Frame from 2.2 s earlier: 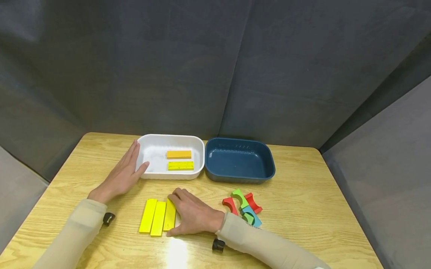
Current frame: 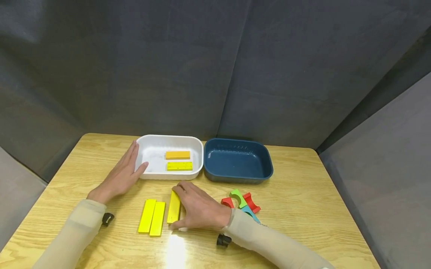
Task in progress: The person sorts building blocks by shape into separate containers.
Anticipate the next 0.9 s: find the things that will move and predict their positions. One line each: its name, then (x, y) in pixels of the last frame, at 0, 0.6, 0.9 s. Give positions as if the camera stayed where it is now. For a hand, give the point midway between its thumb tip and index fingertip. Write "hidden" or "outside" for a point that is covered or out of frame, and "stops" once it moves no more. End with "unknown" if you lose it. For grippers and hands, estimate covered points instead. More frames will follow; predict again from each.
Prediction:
yellow rectangular block: (174, 206) (176, 196) (178, 187)
right hand: (180, 205) (182, 195) (183, 188)

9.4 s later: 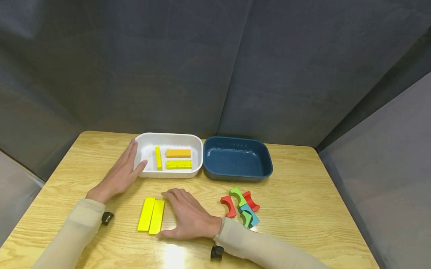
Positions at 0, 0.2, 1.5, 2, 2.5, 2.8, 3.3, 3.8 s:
yellow rectangular block: (157, 217) (157, 217) (157, 217) (159, 214) (160, 210) (160, 208) (161, 196) (163, 181)
right hand: (167, 211) (167, 213) (165, 215) (167, 212) (168, 209) (168, 206) (169, 196) (171, 181)

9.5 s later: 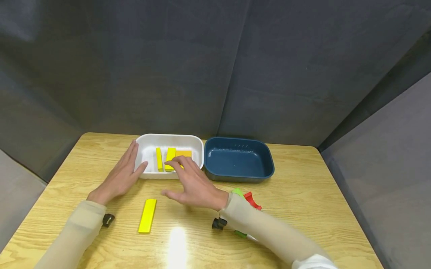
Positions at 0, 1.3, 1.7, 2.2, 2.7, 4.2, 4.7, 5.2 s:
yellow rectangular block: (147, 216) (147, 216) (147, 216) (147, 216) (147, 216) (148, 215) (152, 214) (156, 213)
right hand: (172, 177) (159, 206) (158, 210) (155, 213) (155, 214) (156, 214) (160, 214) (164, 212)

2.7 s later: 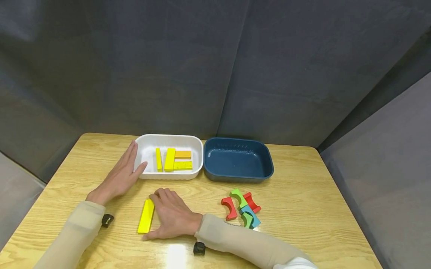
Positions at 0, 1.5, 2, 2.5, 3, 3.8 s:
yellow rectangular block: (146, 216) (147, 215) (151, 215) (155, 213) (159, 208) (164, 178)
right hand: (155, 215) (156, 214) (159, 214) (163, 212) (167, 207) (172, 178)

